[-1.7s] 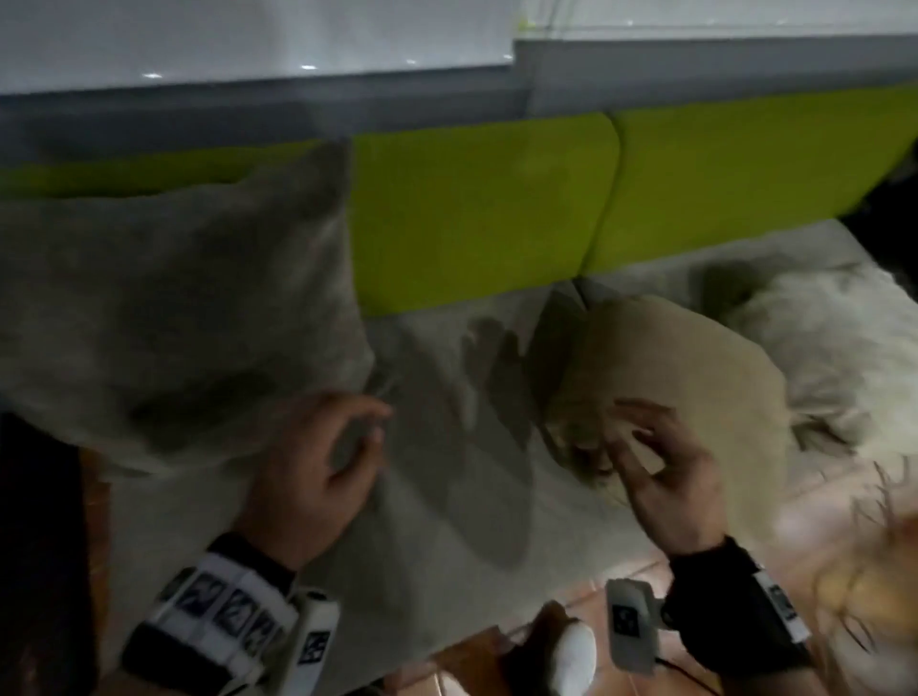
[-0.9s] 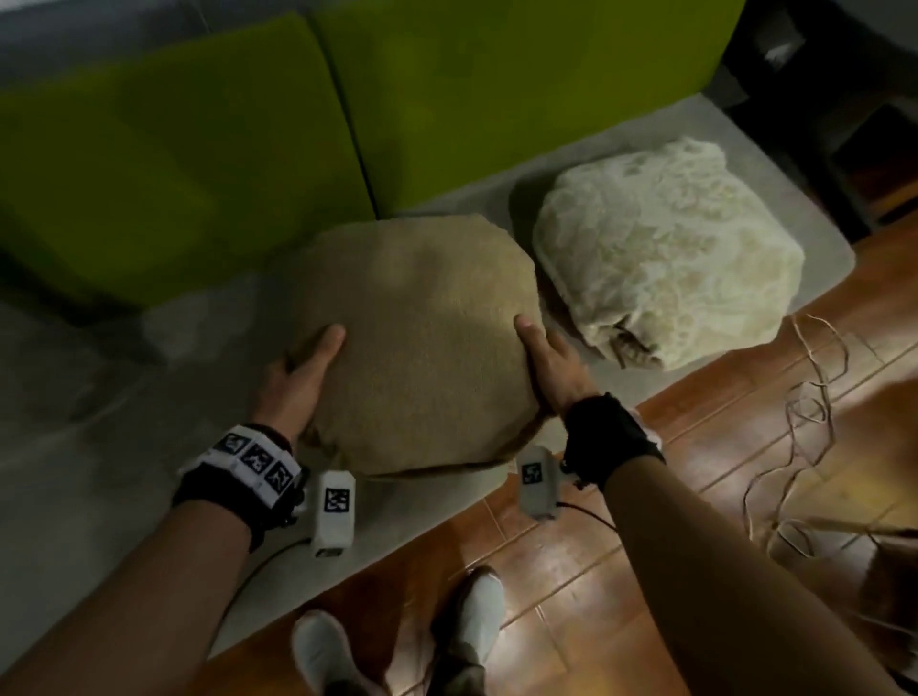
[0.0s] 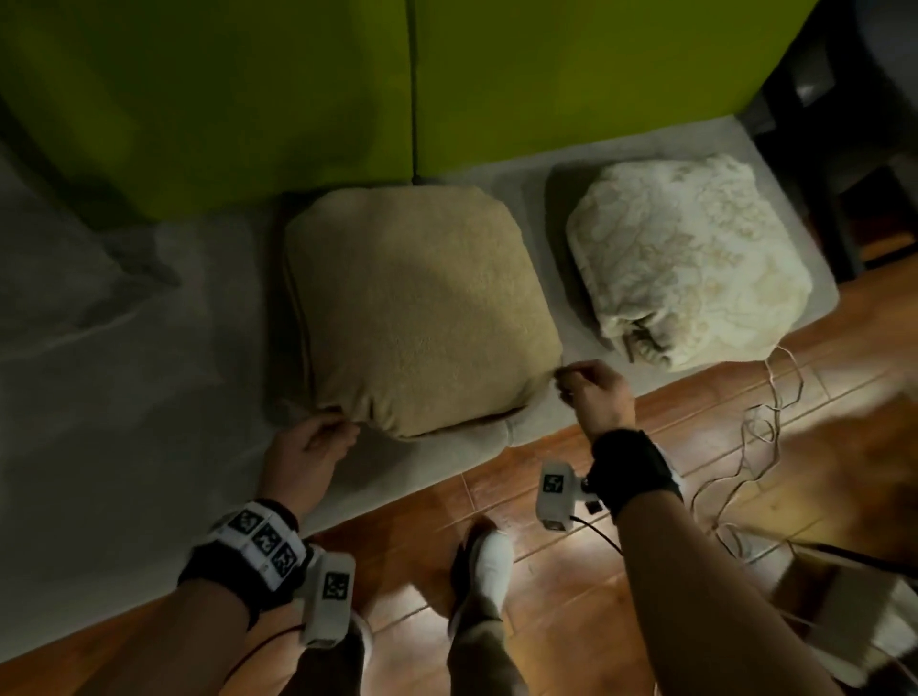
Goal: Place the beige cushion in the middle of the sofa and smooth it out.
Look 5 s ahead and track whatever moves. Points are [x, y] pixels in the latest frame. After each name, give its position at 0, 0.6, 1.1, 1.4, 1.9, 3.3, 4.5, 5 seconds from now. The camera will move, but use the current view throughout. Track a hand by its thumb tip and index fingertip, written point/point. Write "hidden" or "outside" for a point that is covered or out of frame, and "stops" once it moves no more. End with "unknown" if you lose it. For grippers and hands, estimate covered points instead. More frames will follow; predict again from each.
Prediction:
beige cushion: [419, 307] [418, 307] [426, 313] [426, 310] [423, 328] [418, 326] [419, 323] [422, 315]
left hand: [349, 436]/[354, 431] [347, 413]/[360, 403] [354, 421]/[366, 418] [374, 421]/[375, 412] [307, 494]/[280, 493] [431, 394]/[383, 345] [443, 434]/[413, 381] [335, 478]/[299, 480]
right hand: [565, 380]/[560, 376] [543, 364]/[539, 361] [581, 397]/[578, 381] [569, 390]/[576, 387] [589, 374]/[588, 354] [450, 403]/[454, 326] [504, 434]/[491, 353] [601, 398]/[582, 387]

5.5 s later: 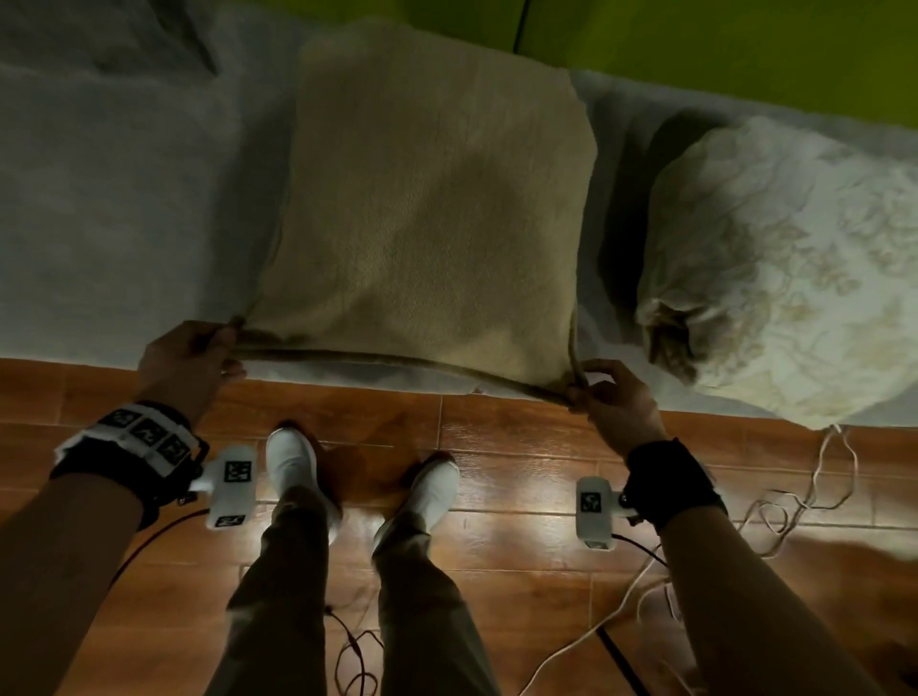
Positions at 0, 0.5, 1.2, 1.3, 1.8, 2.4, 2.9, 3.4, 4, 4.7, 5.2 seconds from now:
beige cushion: [435, 215] [447, 200] [436, 222] [431, 221] [436, 211] [427, 190] [437, 212] [439, 213] [438, 196] [427, 209] [429, 224]
left hand: [229, 331]/[233, 334] [366, 224]/[352, 147] [361, 320]/[314, 251] [338, 320]/[296, 267] [231, 336]/[241, 345] [420, 297]/[379, 197] [371, 351]/[311, 236] [269, 309]/[272, 317] [291, 134]/[281, 109] [334, 73]/[343, 97] [341, 71]/[348, 82]
right hand: [567, 390]/[579, 372] [479, 279]/[486, 212] [505, 357]/[549, 298] [531, 390]/[553, 349] [591, 376]/[583, 385] [438, 282]/[470, 203] [521, 388]/[573, 303] [579, 368]/[581, 366] [584, 233]/[578, 225] [572, 141]/[572, 161] [561, 128]/[545, 142]

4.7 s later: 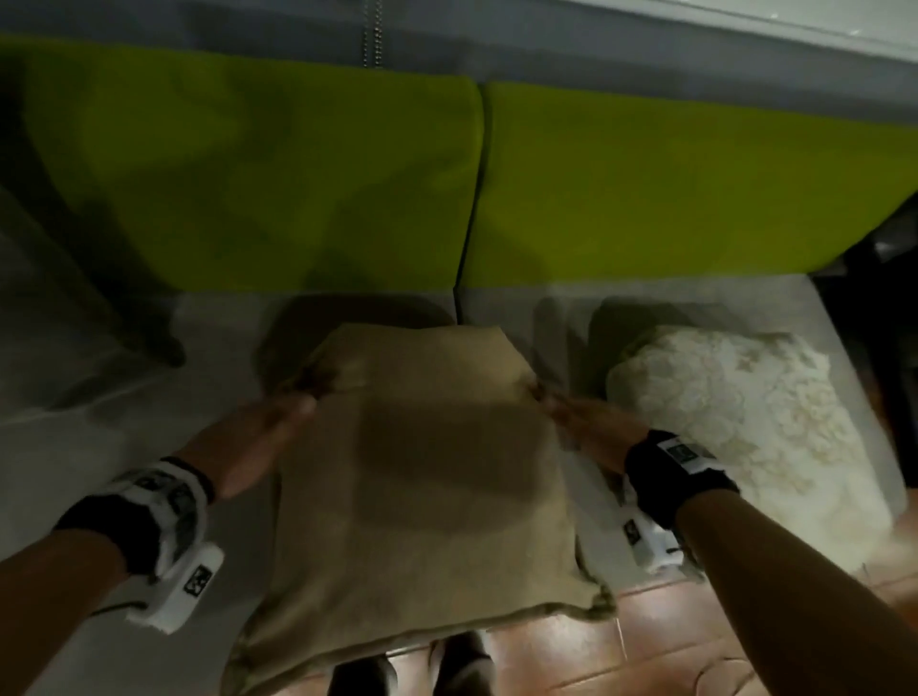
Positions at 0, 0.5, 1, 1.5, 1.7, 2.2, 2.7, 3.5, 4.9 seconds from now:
beige cushion: [422, 481] [427, 495] [434, 502] [435, 493] [436, 494] [436, 471] [440, 481] [438, 488] [436, 459]
left hand: [321, 400]/[324, 391] [323, 380]/[330, 387] [322, 420]/[349, 420] [293, 386]/[295, 406] [299, 406]/[299, 419] [265, 336]/[272, 338] [295, 347]/[293, 352] [284, 350]/[273, 341] [417, 412]/[403, 355]
right hand: [544, 399]/[541, 394] [527, 376]/[515, 387] [525, 386]/[506, 363] [560, 329]/[567, 312] [573, 317]/[562, 308] [490, 400]/[464, 350] [545, 316]/[558, 299] [559, 326]/[564, 314] [493, 400]/[483, 351]

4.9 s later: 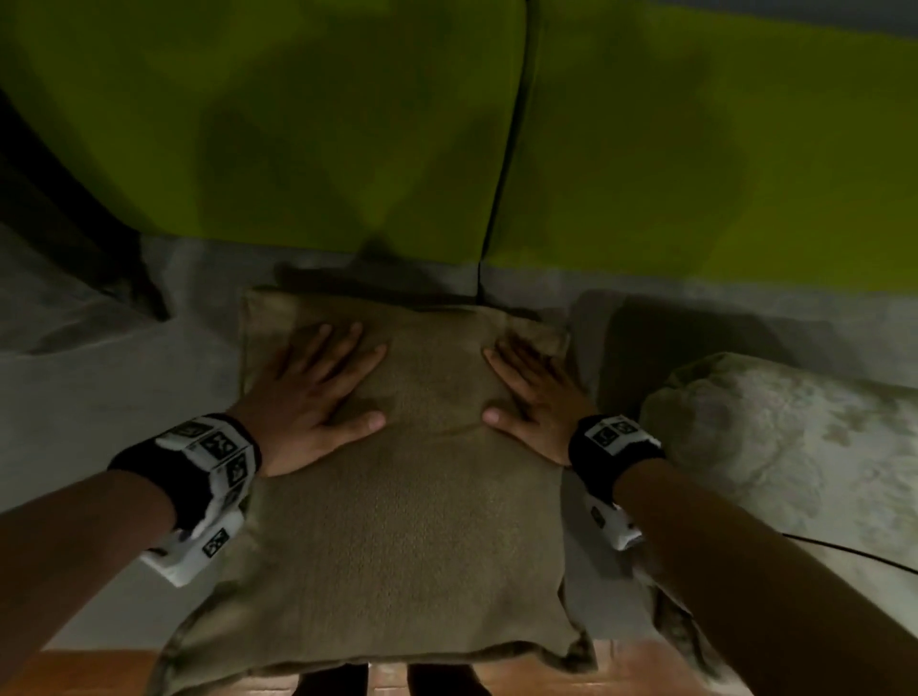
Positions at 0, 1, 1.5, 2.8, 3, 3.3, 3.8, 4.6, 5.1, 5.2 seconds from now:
beige cushion: [406, 471] [390, 459] [393, 482] [393, 486] [394, 483] [396, 480] [401, 473] [402, 476] [391, 488] [392, 501]
left hand: [380, 423]/[382, 348] [331, 397]/[357, 354] [309, 492]/[317, 388] [220, 287]/[227, 288] [250, 316]/[258, 323] [232, 314]/[221, 321] [344, 436]/[339, 357] [204, 607]/[202, 607] [191, 497]/[204, 455] [215, 455]/[218, 414]
right hand: [486, 412]/[488, 348] [441, 405]/[434, 346] [475, 486]/[486, 398] [596, 313]/[583, 309] [557, 354]/[558, 355] [587, 333]/[581, 337] [469, 422]/[458, 354] [560, 610]/[562, 599] [578, 527]/[598, 494] [553, 479]/[599, 439]

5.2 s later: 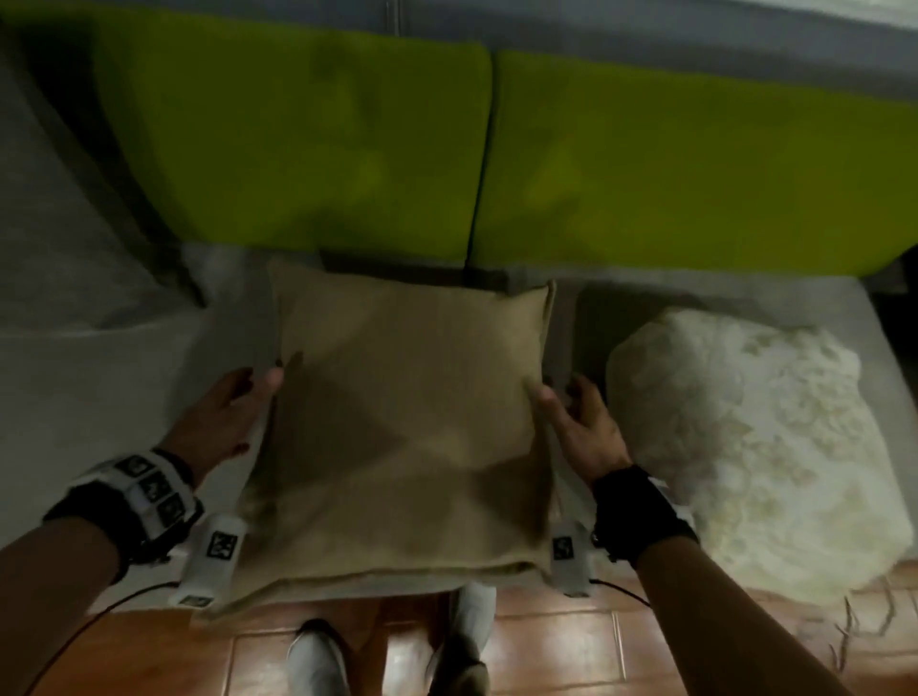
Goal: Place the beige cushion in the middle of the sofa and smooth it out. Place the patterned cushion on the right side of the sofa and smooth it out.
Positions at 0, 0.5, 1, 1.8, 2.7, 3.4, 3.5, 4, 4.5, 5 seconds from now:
beige cushion: [409, 428] [444, 327] [453, 242] [441, 249] [463, 280] stops
cream floral patterned cushion: [757, 448] [757, 448] [757, 448] [757, 448] [720, 440] [796, 392] [806, 393] [790, 404] [823, 406] [802, 405]
left hand: [274, 367]/[259, 366] [345, 293]/[322, 278] [362, 253]/[320, 198] [383, 249]/[343, 224] [693, 363]/[608, 354] [807, 390]/[713, 364] [831, 425]/[718, 377] [801, 381]/[724, 393] [830, 373]/[742, 372] [761, 508]/[764, 504]
right hand: [538, 386]/[574, 374] [577, 301]/[577, 297] [549, 281]/[593, 207] [532, 246]/[571, 230] [902, 456]/[875, 456] outside outside outside outside outside

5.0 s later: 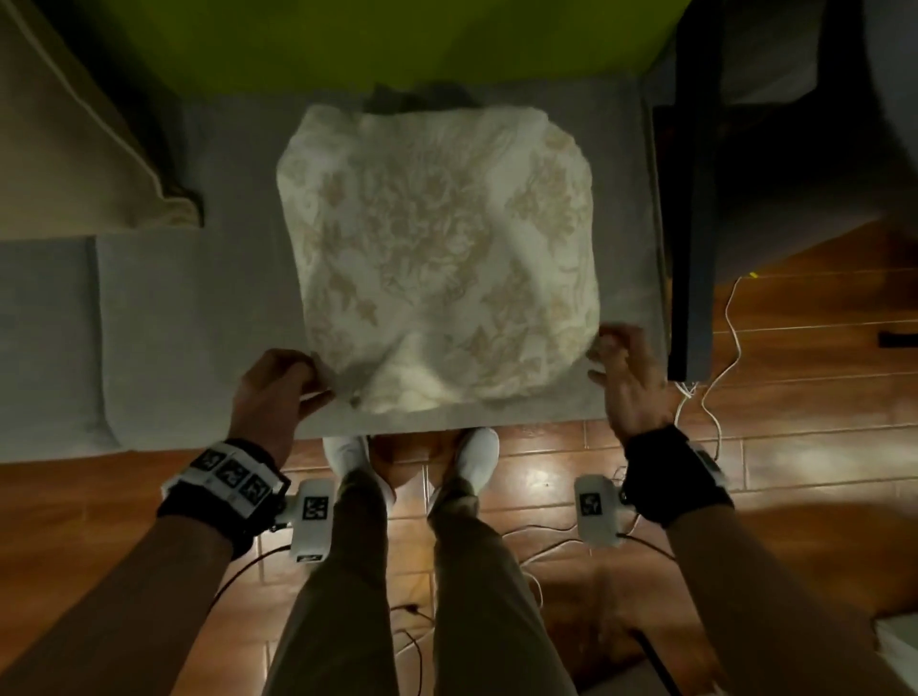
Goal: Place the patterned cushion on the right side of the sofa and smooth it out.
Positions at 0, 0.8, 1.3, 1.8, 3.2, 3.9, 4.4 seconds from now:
left hand: [309, 374]/[316, 369] [346, 378]/[337, 358] [305, 381]/[303, 374] [315, 386]/[327, 383] [300, 405]/[304, 400] [457, 345]/[405, 262] [460, 339]/[406, 258]
right hand: [603, 335]/[595, 325] [533, 344]/[529, 341] [597, 410]/[618, 408] [581, 375]/[595, 370] [610, 361]/[616, 348] [471, 327]/[501, 269] [593, 399]/[605, 342]

